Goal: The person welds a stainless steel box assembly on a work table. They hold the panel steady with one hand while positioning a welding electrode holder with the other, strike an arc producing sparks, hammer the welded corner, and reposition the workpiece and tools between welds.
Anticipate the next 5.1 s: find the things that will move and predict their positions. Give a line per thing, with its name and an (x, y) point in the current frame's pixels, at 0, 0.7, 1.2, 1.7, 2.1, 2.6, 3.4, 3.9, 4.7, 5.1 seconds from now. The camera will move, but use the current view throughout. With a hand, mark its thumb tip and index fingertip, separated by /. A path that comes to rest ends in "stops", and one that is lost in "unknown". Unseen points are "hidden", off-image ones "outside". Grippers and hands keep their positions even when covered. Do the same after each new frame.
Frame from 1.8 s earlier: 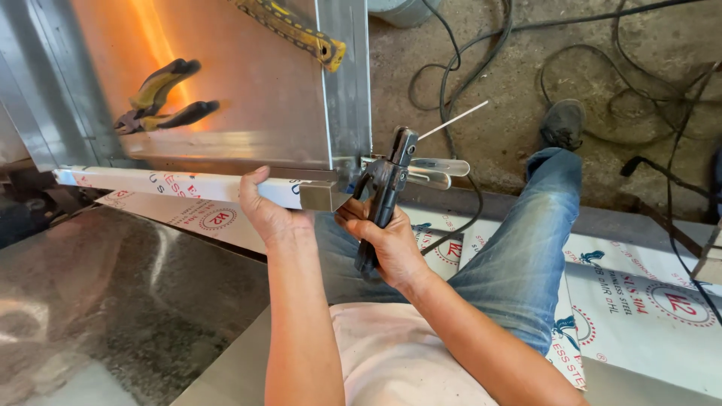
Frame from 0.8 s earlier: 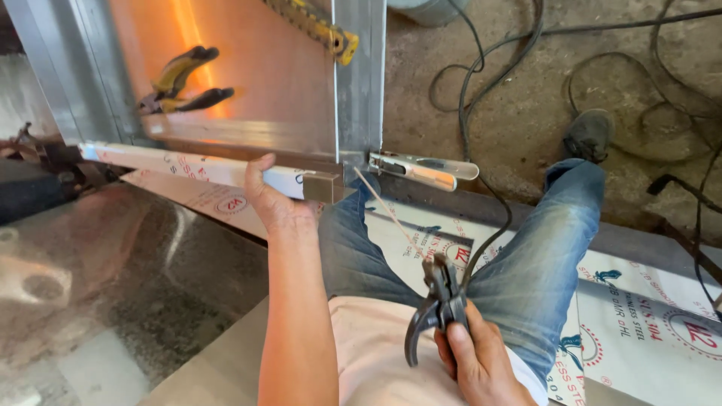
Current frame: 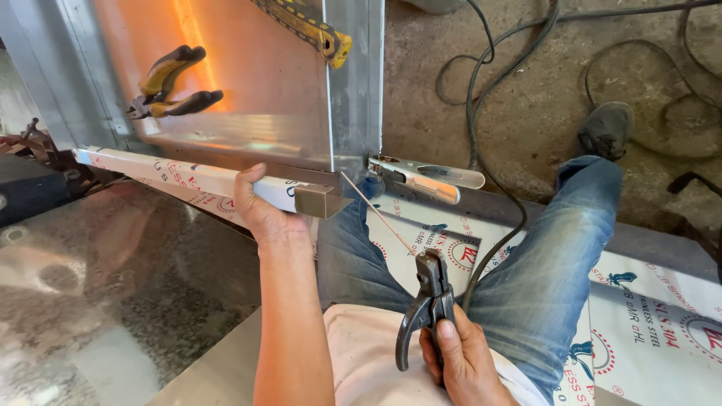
black welding electrode holder with rod: (435, 300) (435, 299) (442, 302) (444, 315) (447, 316) (463, 309) (446, 255) (393, 236) (520, 353) (515, 352)
left hand: (258, 166)/(261, 148) (257, 168)/(258, 153) (259, 169)/(258, 148) (256, 169)/(263, 150) (256, 169)/(260, 151) (256, 167)/(263, 147) (295, 227)/(316, 200) (304, 216)/(327, 201) (320, 215)/(327, 189) (325, 211)/(332, 188)
right hand: (444, 321)/(422, 323) (445, 321)/(421, 322) (449, 321)/(425, 318) (452, 339)/(435, 330) (454, 338)/(435, 327) (476, 335)/(451, 333) (407, 279)/(419, 273) (360, 259)/(370, 256) (502, 379)/(512, 341) (504, 392)/(511, 360)

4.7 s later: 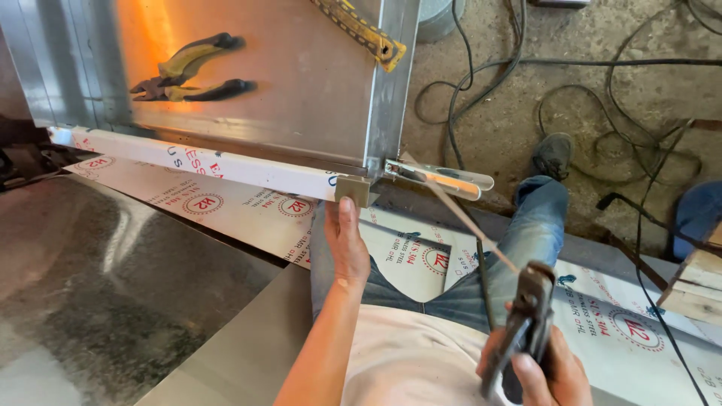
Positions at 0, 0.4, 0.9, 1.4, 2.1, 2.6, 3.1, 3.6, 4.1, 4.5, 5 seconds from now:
black welding electrode holder with rod: (528, 321) (517, 325) (487, 307) (472, 292) (471, 286) (471, 284) (470, 286) (475, 286) (471, 286) (468, 296) (572, 272)
left hand: (341, 204)/(340, 182) (342, 201)/(342, 182) (299, 148)/(313, 159) (303, 157)/(305, 158) (303, 157)/(302, 156) (302, 157)/(302, 158) (298, 166)/(302, 159) (301, 159)/(302, 159) (302, 158)/(303, 158) (305, 155)/(307, 157) (302, 159)/(306, 165)
right hand: (515, 344)/(520, 313) (512, 359)/(512, 334) (498, 349)/(496, 324) (477, 333)/(477, 301) (481, 324)/(473, 299) (481, 321)/(474, 301) (484, 323)/(471, 303) (488, 328)/(481, 302) (482, 327)/(475, 300) (478, 332)/(480, 310) (565, 309)/(562, 266)

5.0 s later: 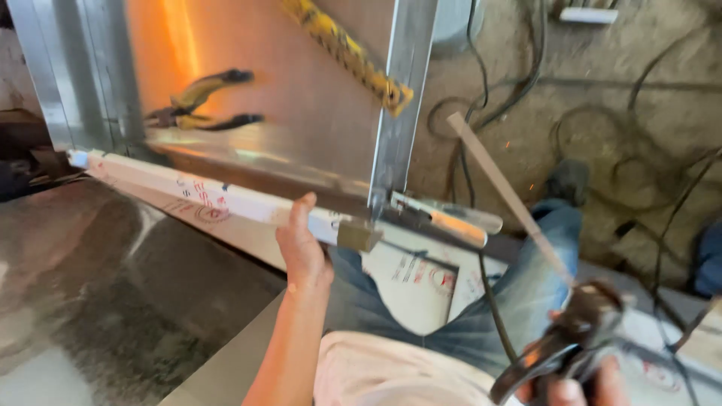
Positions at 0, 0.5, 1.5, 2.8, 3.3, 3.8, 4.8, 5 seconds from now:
black welding electrode holder with rod: (575, 336) outside outside outside stops
left hand: (305, 198)/(308, 203) (306, 204)/(308, 206) (309, 203)/(309, 209) (315, 246)/(314, 239) unknown
right hand: (567, 373)/(566, 324) (414, 72)/outside outside outside unknown

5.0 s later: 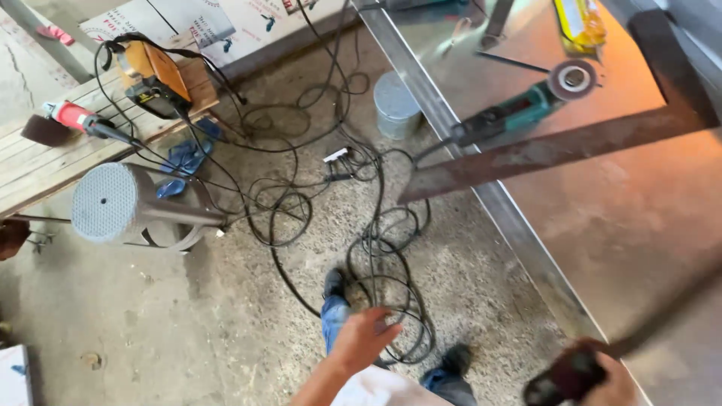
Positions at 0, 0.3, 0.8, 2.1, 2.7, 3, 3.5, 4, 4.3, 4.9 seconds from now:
flat steel bar with purple cloth-wrapped handle: (418, 253) (326, 200) (224, 54) outside outside outside outside outside outside outside
left hand: (400, 329)/(389, 315) (343, 212)/(347, 219) (247, 81)/(248, 89) outside outside outside outside outside outside outside

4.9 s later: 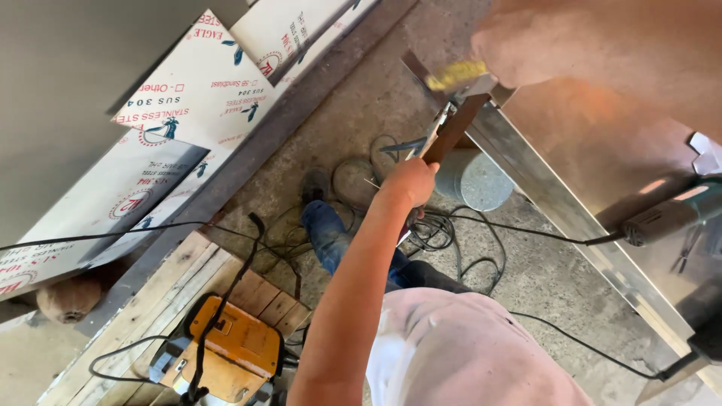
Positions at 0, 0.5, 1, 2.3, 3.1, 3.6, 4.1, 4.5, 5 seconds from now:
black welding electrode holder with rod: (420, 215) (420, 215) (420, 215) (420, 215) (420, 215) (418, 225) (400, 251) (436, 274) (402, 269)
yellow-handled hammer: (475, 95) (467, 107) (483, 67) (627, 181) (607, 181) stops
flat steel bar with purple cloth-wrapped handle: (429, 160) (435, 164) (431, 160) (534, 183) (600, 179) stops
left hand: (438, 166)/(424, 181) (441, 168)/(426, 180) (438, 168)/(421, 181) (554, 182)/(525, 198) (548, 107)/(553, 84) unknown

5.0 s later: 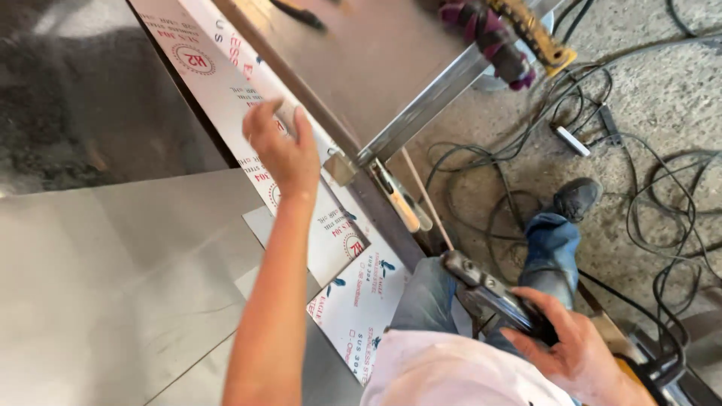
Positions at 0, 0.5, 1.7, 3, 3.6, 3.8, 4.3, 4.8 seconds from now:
black welding electrode holder with rod: (496, 298) (462, 324) (526, 227) (593, 292) (570, 305) (555, 310) (501, 317) (479, 305)
flat steel bar with purple cloth-wrapped handle: (474, 25) (474, 25) (474, 25) (183, 107) (211, 78) (212, 107) (250, 122) (264, 105)
left hand: (302, 107)/(285, 101) (408, 259)/(427, 273) outside/(435, 54) (165, 142)/(220, 93) (243, 113)/(268, 94) (220, 133)/(258, 91) (120, 151)/(124, 72) (202, 173)/(196, 103)
right hand: (511, 341)/(519, 296) (476, 359)/(486, 322) (509, 283)/(521, 259) (557, 345)/(560, 315) (530, 357)/(541, 325) (521, 358)/(529, 330) (489, 365)/(500, 330) (475, 356)/(490, 316)

